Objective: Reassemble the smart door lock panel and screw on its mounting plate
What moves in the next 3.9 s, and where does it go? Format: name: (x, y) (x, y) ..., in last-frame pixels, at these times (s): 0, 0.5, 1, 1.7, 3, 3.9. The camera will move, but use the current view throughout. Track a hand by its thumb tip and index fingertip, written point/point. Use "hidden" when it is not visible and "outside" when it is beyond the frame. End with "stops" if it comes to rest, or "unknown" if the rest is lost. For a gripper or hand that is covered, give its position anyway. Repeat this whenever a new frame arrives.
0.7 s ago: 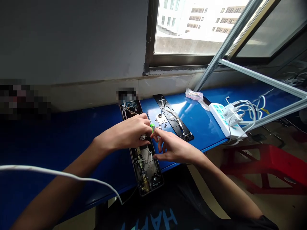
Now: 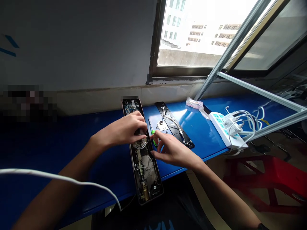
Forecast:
white lock wire bundle: hidden hidden (133, 117) (131, 116) (126, 115) (126, 116)
left hand: (145, 136)/(145, 137) (140, 118)/(142, 118) (129, 114)/(134, 114) (130, 121)/(128, 113) (129, 119)/(122, 121) (128, 118)/(120, 110)
right hand: (153, 153)/(156, 146) (145, 123)/(148, 116) (143, 120)/(144, 114) (141, 118)/(137, 117) (128, 112)/(122, 114) (129, 113)/(127, 116)

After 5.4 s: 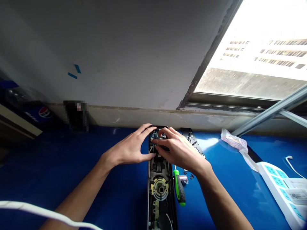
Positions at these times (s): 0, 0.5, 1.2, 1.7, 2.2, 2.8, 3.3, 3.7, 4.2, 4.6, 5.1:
green and black screwdriver: (178, 184) (178, 184) (178, 184) (178, 184) (178, 184) (178, 184) (178, 184) (178, 184) (178, 186) (181, 165) (203, 137)
white lock wire bundle: (152, 149) (152, 150) (152, 149) (152, 149) (152, 149) (152, 149) (157, 148) (158, 150) (170, 164) stops
left hand: (155, 155)/(158, 128) (156, 158)/(158, 128) (158, 162)/(163, 131) (159, 163)/(162, 131) (160, 163)/(163, 132) (159, 163)/(164, 132) (161, 162)/(159, 156) (160, 162)/(160, 156) (162, 163)/(163, 156) (181, 164)/(185, 161) (186, 171)/(186, 170)
right hand: (158, 146)/(151, 143) (157, 146)/(151, 142) (170, 153)/(166, 154) (164, 155)/(158, 145) (164, 154)/(157, 148) (163, 154)/(160, 152) (164, 161)/(160, 159) (165, 161)/(160, 159) (175, 181)/(182, 177) (189, 173)/(189, 166) (206, 140)/(204, 138)

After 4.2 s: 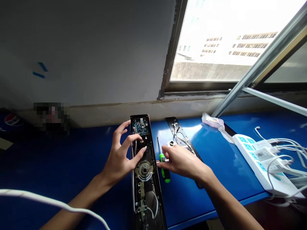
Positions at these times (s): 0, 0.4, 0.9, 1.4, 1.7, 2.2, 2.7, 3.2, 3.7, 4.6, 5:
green and black screwdriver: (165, 168) (166, 149) (177, 117) (174, 126) (173, 127) (184, 114) (176, 112) (175, 111) (175, 114) (176, 113) (170, 104)
small black screw: hidden hidden hidden hidden (170, 149) (160, 146) (144, 138) (142, 137) (144, 141) (146, 142) (142, 133)
left hand: (143, 147)/(142, 140) (159, 144)/(163, 141) (166, 150)/(167, 150) (166, 154)/(164, 156) (166, 152)/(165, 155) (150, 149)/(158, 142) (146, 141)/(148, 145) (143, 142)/(146, 140) (145, 146)/(146, 144) (146, 145)/(153, 138) (147, 144)/(150, 129)
right hand: (160, 163)/(166, 158) (171, 153)/(170, 147) (177, 117)/(176, 116) (173, 128)/(171, 126) (173, 128)/(170, 127) (182, 109)/(178, 100) (175, 104)/(176, 93) (175, 104)/(177, 92) (174, 108)/(175, 94) (164, 111)/(180, 93) (162, 115)/(171, 79)

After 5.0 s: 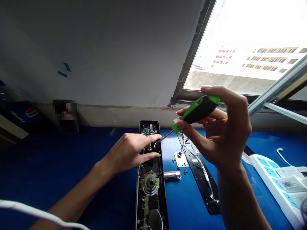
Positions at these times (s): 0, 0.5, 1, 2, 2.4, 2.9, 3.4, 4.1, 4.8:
green and black screwdriver: (190, 115) (169, 121) (166, 124) (167, 129) (167, 130) (169, 128) (174, 130) (170, 131) (173, 130)
left hand: (156, 154)/(161, 137) (149, 153)/(152, 142) (152, 152)/(151, 133) (153, 154)/(151, 140) (153, 155)/(151, 142) (154, 155)/(151, 143) (155, 154)/(151, 143) (155, 159)/(151, 143) (158, 160)/(153, 145)
right hand: (180, 127)/(200, 90) (165, 130)/(165, 103) (171, 127)/(165, 105) (176, 130)/(166, 112) (177, 130)/(166, 113) (174, 131)/(170, 112) (168, 135)/(169, 117) (167, 140)/(160, 116) (164, 139)/(164, 120)

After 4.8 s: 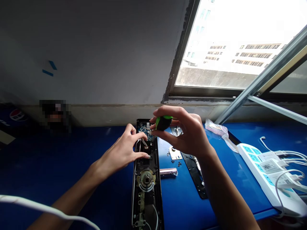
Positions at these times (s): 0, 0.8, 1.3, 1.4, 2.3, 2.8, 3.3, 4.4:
green and black screwdriver: (162, 123) (162, 126) (161, 125) (161, 125) (175, 125) (172, 125) (187, 111) (184, 109)
small black screw: hidden hidden hidden hidden hidden (171, 152) (159, 147) (147, 146)
left hand: (152, 154)/(147, 140) (153, 154)/(146, 141) (152, 153)/(146, 141) (152, 152)/(146, 140) (167, 161)/(168, 153) (166, 160)/(167, 153) (151, 156)/(154, 145) (148, 151)/(152, 150)
right hand: (155, 133)/(152, 115) (157, 135)/(152, 117) (157, 133)/(152, 117) (156, 133)/(152, 118) (171, 133)/(169, 121) (169, 131)/(166, 120) (174, 119)/(188, 93) (169, 118)/(189, 90)

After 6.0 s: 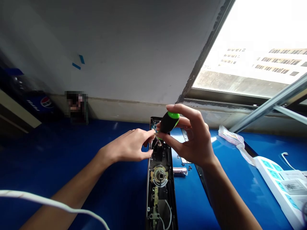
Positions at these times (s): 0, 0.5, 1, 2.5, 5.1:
green and black screwdriver: (167, 123) (165, 129) (171, 137) (174, 135) (178, 132)
right hand: (161, 135)/(167, 108) (166, 137)/(162, 111) (170, 142)/(169, 122) (173, 142)/(171, 121) (172, 139)/(170, 121)

